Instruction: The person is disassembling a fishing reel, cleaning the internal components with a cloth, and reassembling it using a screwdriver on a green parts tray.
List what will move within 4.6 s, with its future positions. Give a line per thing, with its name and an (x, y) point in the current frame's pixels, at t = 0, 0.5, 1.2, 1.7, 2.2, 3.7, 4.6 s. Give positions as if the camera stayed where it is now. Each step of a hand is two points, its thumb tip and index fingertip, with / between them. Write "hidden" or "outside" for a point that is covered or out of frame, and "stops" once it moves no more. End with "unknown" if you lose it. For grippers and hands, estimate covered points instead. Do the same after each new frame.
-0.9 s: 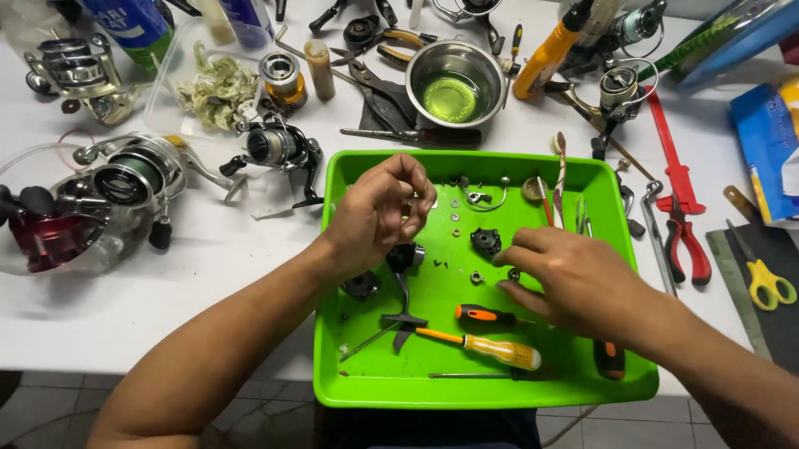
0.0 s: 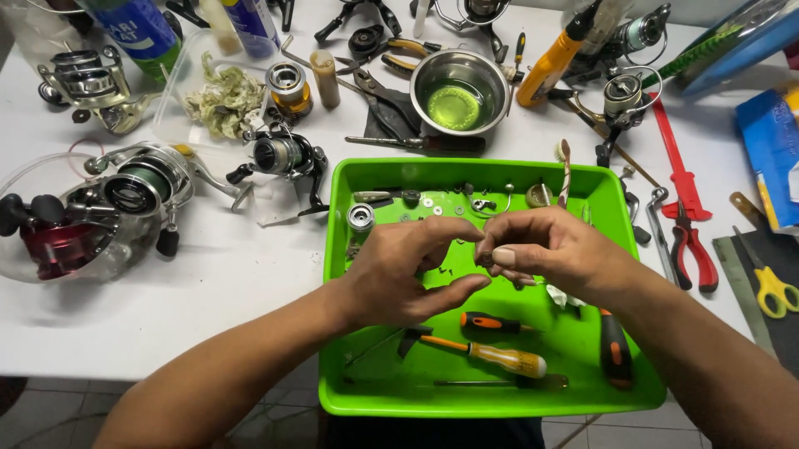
small brass bushing: hidden hidden hidden (481, 255) (474, 247) (468, 231) (476, 249)
left hand: (477, 272)/(478, 230) (486, 265)/(492, 246) (483, 260)/(488, 235) (474, 265)/(475, 242) (472, 258)/(471, 240) (457, 230)/(475, 230) (466, 251)/(478, 253)
right hand: (494, 255)/(481, 257) (496, 255)/(472, 257) (493, 256)/(477, 254) (483, 271)/(479, 247) (482, 257)/(477, 245) (479, 287)/(480, 273) (484, 252)/(489, 246)

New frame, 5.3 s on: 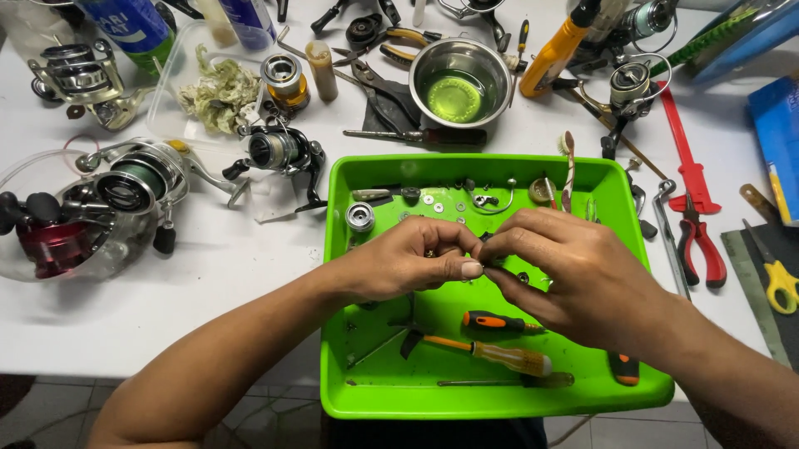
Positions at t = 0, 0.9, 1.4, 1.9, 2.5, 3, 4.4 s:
small dark metal ring bearing: hidden (485, 252) (486, 257) (484, 259) (486, 264) (525, 246) (490, 288)
left hand: (478, 268)/(483, 269) (470, 259)/(489, 253) (471, 267)/(486, 259) (472, 267)/(483, 260) (474, 271)/(488, 259) (477, 273)/(495, 267) (481, 287)/(489, 270)
right hand: (484, 271)/(481, 260) (488, 262)/(490, 249) (486, 266)/(491, 257) (490, 266)/(493, 260) (497, 278)/(501, 275) (523, 259)/(541, 245) (503, 278)/(501, 254)

